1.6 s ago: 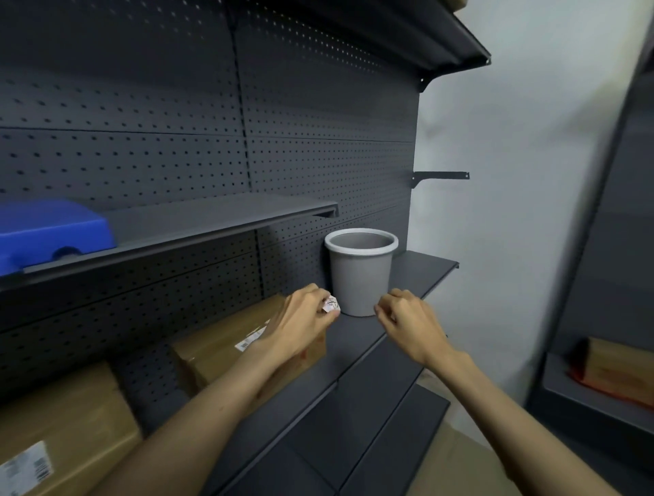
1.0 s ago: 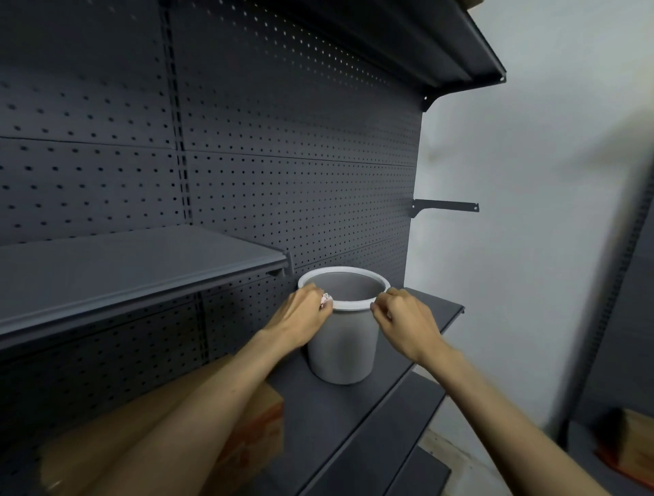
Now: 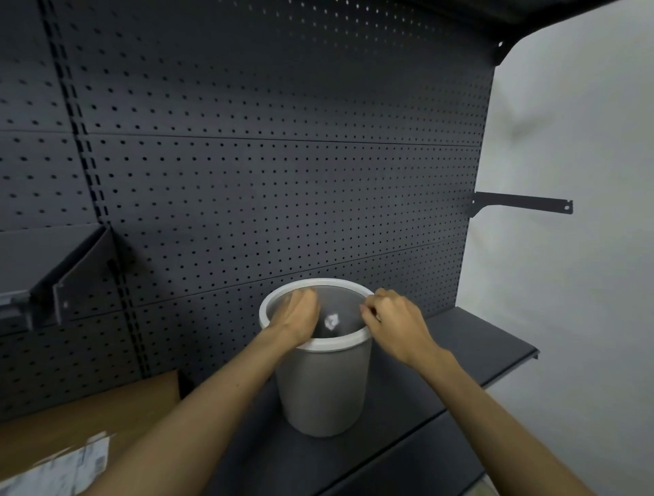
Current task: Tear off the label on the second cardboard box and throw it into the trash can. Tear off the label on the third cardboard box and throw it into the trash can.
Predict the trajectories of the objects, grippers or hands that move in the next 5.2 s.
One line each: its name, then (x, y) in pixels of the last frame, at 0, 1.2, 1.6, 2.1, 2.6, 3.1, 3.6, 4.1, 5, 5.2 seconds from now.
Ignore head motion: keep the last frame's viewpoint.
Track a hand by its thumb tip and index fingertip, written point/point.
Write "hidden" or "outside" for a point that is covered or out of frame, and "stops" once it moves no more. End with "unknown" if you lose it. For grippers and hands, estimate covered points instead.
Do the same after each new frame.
left hand: (306, 302)/(307, 314) outside unknown
right hand: (366, 303)/(372, 316) outside unknown

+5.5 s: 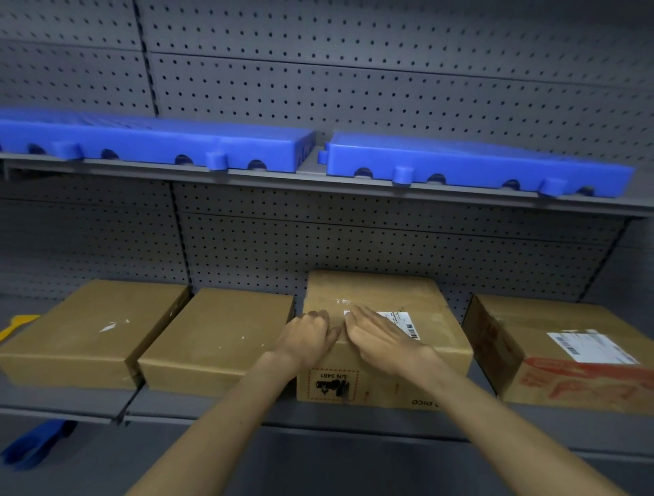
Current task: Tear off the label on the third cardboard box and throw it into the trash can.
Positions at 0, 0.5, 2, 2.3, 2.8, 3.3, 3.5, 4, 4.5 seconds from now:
white shipping label: (390, 323) (390, 323) (398, 311) (427, 304) (427, 300) (389, 308) (374, 313) (386, 328) (389, 317)
left hand: (340, 323)/(326, 326) (339, 323)/(327, 329) (343, 324)/(327, 334) (344, 324)/(328, 335) (380, 310)/(376, 327) (393, 302)/(394, 310) (372, 308)/(382, 298) (385, 314)/(399, 326) (399, 313)/(387, 285)
right hand: (365, 326)/(350, 322) (353, 327)/(359, 330) (416, 297)/(420, 303) (460, 291)/(461, 299) (443, 301)/(442, 310) (399, 323)/(398, 321) (404, 317)/(400, 317) (393, 322)/(392, 323) (406, 325)/(392, 315)

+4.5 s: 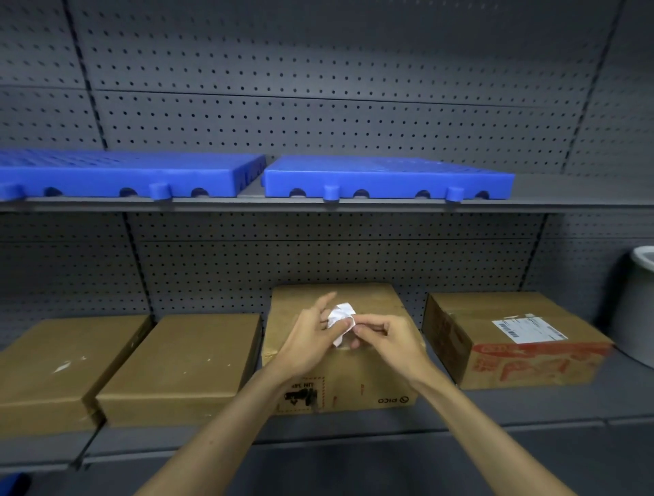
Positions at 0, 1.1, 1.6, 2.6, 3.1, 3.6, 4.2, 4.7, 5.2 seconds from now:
white shipping label: (341, 321) (382, 325) (520, 319) outside outside outside outside hidden hidden
left hand: (350, 317)/(339, 292) (384, 311)/(382, 317) (521, 290)/(495, 318) outside outside outside outside outside outside
right hand: (357, 326)/(342, 318) (422, 326)/(416, 334) (570, 325)/(559, 330) outside outside outside outside outside outside

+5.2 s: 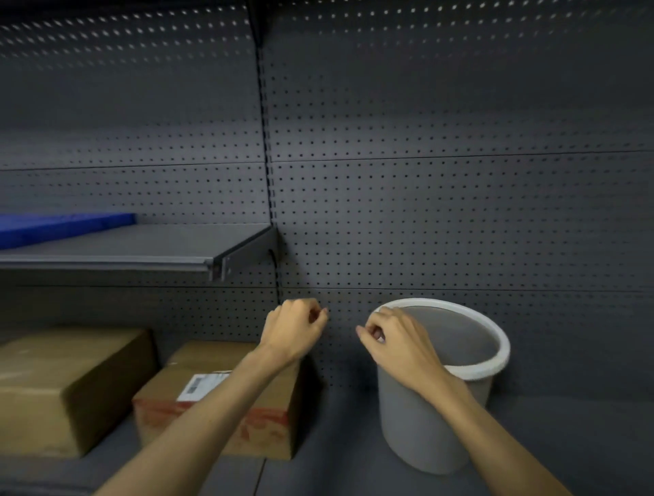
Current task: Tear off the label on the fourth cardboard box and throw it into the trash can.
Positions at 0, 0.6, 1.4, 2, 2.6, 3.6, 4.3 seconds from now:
left hand: (327, 305)/(315, 325) (166, 328)/(150, 350) (168, 369)/(162, 378) (169, 384)/(156, 391) stops
right hand: (357, 326)/(371, 340) (201, 335)/(216, 347) (174, 379)/(185, 382) (167, 398)/(182, 395) (166, 400)/(181, 398) (173, 395)/(185, 398) (167, 399)/(178, 401)

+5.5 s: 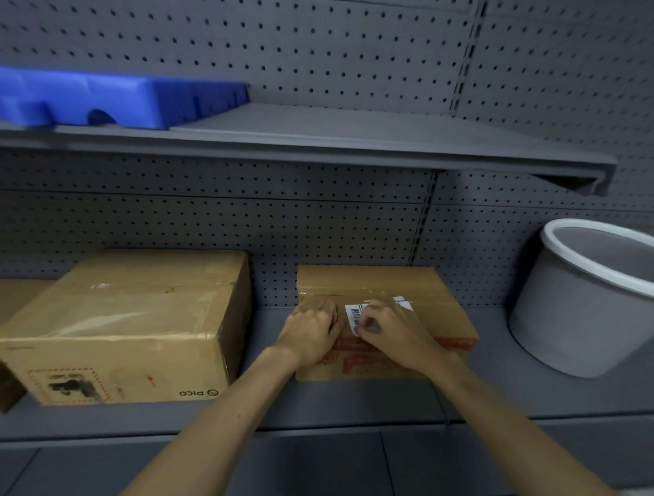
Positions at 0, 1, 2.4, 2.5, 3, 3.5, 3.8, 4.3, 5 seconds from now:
white shipping label with barcodes: (376, 316) (376, 316) (376, 316) (376, 316) (376, 316) (375, 310) (381, 309) (378, 307) (389, 308)
right hand: (356, 327)/(367, 333) (359, 323)/(362, 331) (379, 348)/(365, 342) (377, 334)/(359, 331) (364, 328)/(364, 335) (382, 312)/(379, 319) (366, 327)/(373, 331) (379, 316)/(376, 324) (372, 310)/(374, 318)

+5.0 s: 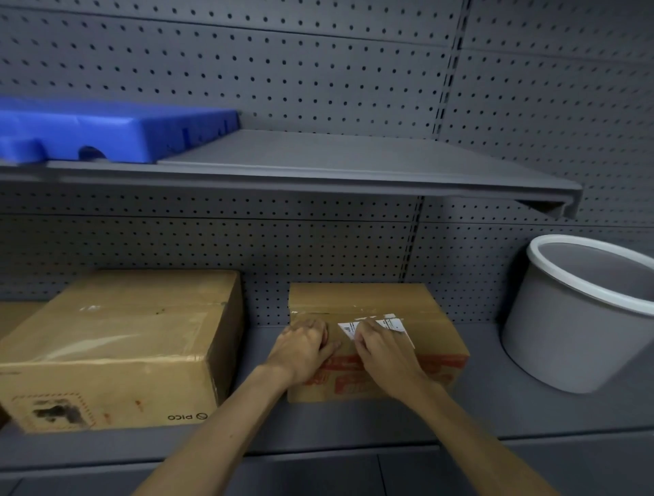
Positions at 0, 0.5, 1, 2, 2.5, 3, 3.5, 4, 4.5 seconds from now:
white shipping label with barcodes: (374, 328) (365, 330) (375, 328) (412, 305) (412, 314) (370, 312) (362, 318) (363, 323) (364, 327)
left hand: (340, 340)/(320, 344) (340, 338)/(320, 344) (342, 335)/(319, 344) (342, 336)/(320, 345) (342, 336)/(321, 346) (352, 306)/(383, 329) (351, 322)/(369, 314) (350, 321)/(364, 310) (343, 324)/(368, 316)
right hand: (362, 329)/(365, 336) (365, 328)/(371, 339) (390, 316)/(395, 327) (438, 283)/(439, 294) (419, 298)/(421, 309) (391, 302)/(391, 311) (371, 319)/(373, 327) (367, 329)/(358, 335) (373, 316)/(383, 320)

